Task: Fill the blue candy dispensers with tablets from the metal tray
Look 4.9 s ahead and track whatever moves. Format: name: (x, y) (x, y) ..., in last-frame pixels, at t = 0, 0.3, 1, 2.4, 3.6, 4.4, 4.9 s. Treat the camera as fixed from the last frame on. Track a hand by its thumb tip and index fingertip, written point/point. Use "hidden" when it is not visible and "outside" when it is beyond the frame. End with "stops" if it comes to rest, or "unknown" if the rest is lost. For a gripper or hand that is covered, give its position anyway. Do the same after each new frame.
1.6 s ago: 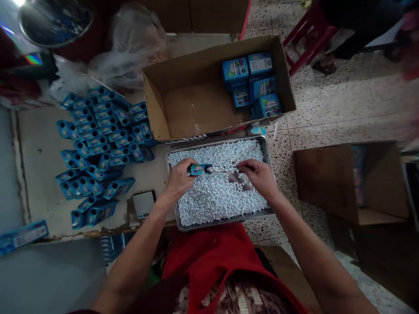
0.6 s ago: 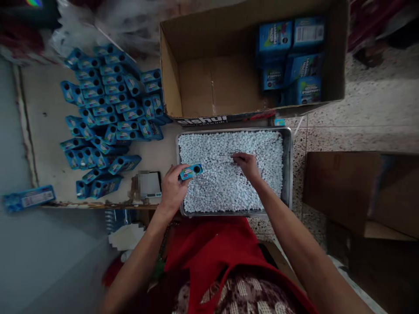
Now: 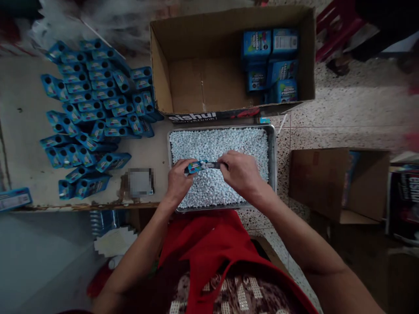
narrow metal scoop: (213, 165) (253, 174) (211, 169) (213, 166) (219, 163) (246, 166) (227, 160)
blue candy dispenser: (195, 167) (186, 170) (186, 173) (192, 170) hidden (138, 137) (138, 137)
blue candy dispenser: (257, 44) (257, 44) (257, 44) (257, 44) (257, 44) (193, 114) (202, 154)
left hand: (194, 171)/(197, 162) (188, 175)/(185, 165) (184, 177)/(186, 168) (192, 177)/(192, 166) (215, 73)/(216, 64) (211, 127)/(206, 108) (207, 166)/(199, 142)
right hand: (224, 163)/(218, 165) (261, 174)/(258, 173) (227, 165)/(222, 165) (227, 162)/(221, 163) (221, 161)/(217, 162) (264, 168)/(259, 170) (245, 155)/(243, 158)

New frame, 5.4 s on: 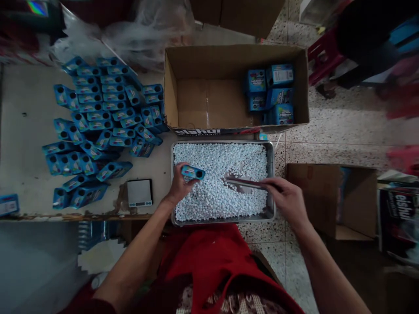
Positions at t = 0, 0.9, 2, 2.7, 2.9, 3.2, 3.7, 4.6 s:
narrow metal scoop: (244, 182) (232, 176) (238, 188) (212, 178) (211, 181) (251, 176) (209, 171) (209, 184)
blue candy dispenser: (192, 173) (203, 166) (184, 179) (192, 181) (193, 181) (184, 178) (177, 184) (188, 182)
left hand: (199, 179)/(187, 165) (204, 169)/(199, 163) (190, 183)/(184, 174) (190, 186)/(193, 178) (192, 185)/(194, 177) (187, 183)/(184, 174) (181, 189)/(178, 180) (189, 184)/(189, 176)
right hand: (263, 185)/(258, 184) (246, 178)/(242, 174) (243, 189)/(242, 189) (227, 177)/(222, 177) (221, 180)/(214, 181) (265, 181)/(262, 179) (220, 170)/(218, 169) (223, 184)/(214, 184)

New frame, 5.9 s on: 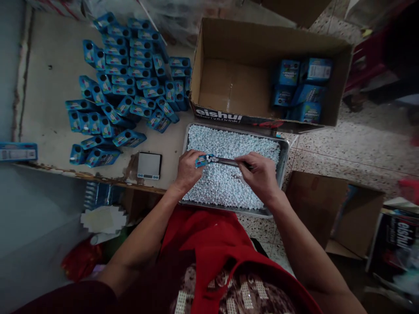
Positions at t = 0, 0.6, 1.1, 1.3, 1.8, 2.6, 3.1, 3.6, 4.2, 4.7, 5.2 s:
narrow metal scoop: (226, 160) (262, 185) (246, 179) (231, 169) (243, 172) (254, 173) (260, 174) (253, 169) (241, 161) (268, 179) (230, 173)
blue candy dispenser: (204, 160) (180, 149) hidden hidden hidden (168, 127) stops
blue candy dispenser: (288, 72) (288, 72) (288, 72) (288, 72) (268, 71) (224, 159) (206, 150) (220, 156) (218, 161) (210, 154) (216, 149)
left hand: (202, 164)/(206, 156) (181, 154)/(175, 144) (214, 111)/(213, 104) (278, 83)/(281, 69) (268, 79)/(265, 57) (220, 162)/(226, 153) (209, 155)/(202, 144) (225, 162)/(220, 151) (218, 166)/(221, 157) (213, 159)/(210, 149) (220, 154)/(214, 145)
right hand: (241, 163)/(234, 162) (274, 193)/(273, 192) (254, 185)/(251, 185) (232, 169)/(231, 169) (255, 177)/(251, 178) (248, 161)/(242, 162) (269, 178)/(267, 178) unknown

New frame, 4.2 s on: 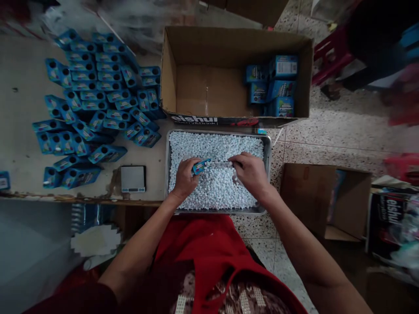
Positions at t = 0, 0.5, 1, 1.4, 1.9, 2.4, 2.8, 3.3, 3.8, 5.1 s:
narrow metal scoop: (221, 163) (253, 178) (216, 175) (220, 159) (235, 161) (209, 163) (206, 167) (209, 170) hidden (232, 176)
blue candy dispenser: (200, 166) (192, 160) (197, 154) (196, 160) (191, 161) (183, 168) (185, 171) (186, 168) (180, 171) (124, 161)
left hand: (201, 171)/(202, 162) (195, 164)/(191, 155) (201, 158)/(195, 150) (198, 165)/(196, 156) (192, 166)/(189, 157) (183, 174)/(183, 165) (181, 177)/(184, 167) (183, 174)/(183, 165) (179, 177)/(177, 168) (129, 165)/(117, 159)
right hand: (234, 162)/(227, 162) (266, 180)/(262, 180) (226, 174)/(223, 175) (234, 160)/(230, 160) (251, 164)/(245, 163) (218, 163)/(216, 163) (220, 166)/(218, 164) (226, 172)/(220, 170) unknown

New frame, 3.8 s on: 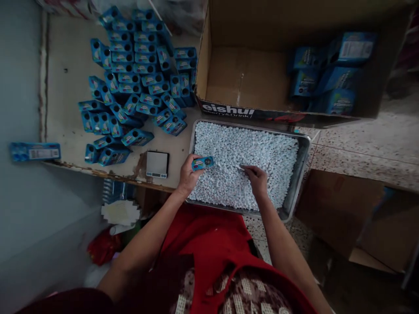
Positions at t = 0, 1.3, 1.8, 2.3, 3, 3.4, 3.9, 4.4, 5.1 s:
narrow metal scoop: hidden (255, 176) (269, 179) (299, 179) (257, 154) (250, 165) (245, 171) (239, 163) (247, 173)
blue candy dispenser: (203, 163) (151, 146) (158, 137) stops
blue candy dispenser: (339, 102) (339, 102) (339, 102) (309, 86) (231, 150) (213, 150) (222, 157) (225, 153) (226, 155)
left hand: (202, 170)/(201, 160) (155, 151)/(145, 144) (275, 99)/(274, 96) (319, 77)/(308, 58) (237, 150)/(231, 146) (215, 142)/(213, 145) (218, 151)/(222, 155) (219, 161)/(231, 147) (233, 158)/(225, 152)

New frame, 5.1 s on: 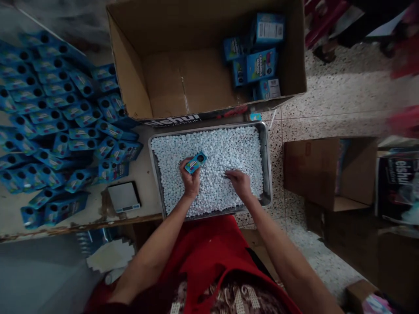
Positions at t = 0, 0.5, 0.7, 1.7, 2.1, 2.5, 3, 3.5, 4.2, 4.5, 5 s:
narrow metal scoop: (221, 174) (218, 172) (219, 166) (203, 157) (196, 166) (243, 169) (197, 166) (196, 173) (219, 167) (204, 175) (232, 174)
blue candy dispenser: (195, 163) (192, 164) (194, 167) (170, 169) (178, 169) (175, 169) (167, 180) (182, 173) (176, 175) (178, 178) (137, 180)
left hand: (200, 166)/(191, 162) (194, 170)/(190, 161) (193, 174)/(192, 165) (174, 176)/(164, 167) (178, 176)/(173, 168) (177, 177)/(169, 168) (169, 187)/(161, 178) (182, 182)/(177, 173) (178, 183)/(169, 174) (177, 187)/(171, 177) (142, 187)/(126, 184)
right hand: (231, 175)/(226, 174) (239, 172)/(233, 170) (238, 165)/(229, 164) (217, 160)/(213, 157) (210, 161)/(203, 162) (259, 173)/(252, 170) (210, 167)/(207, 164) (205, 169)/(201, 171) (230, 167)/(229, 166) (216, 173)/(213, 172) (247, 174)/(244, 174)

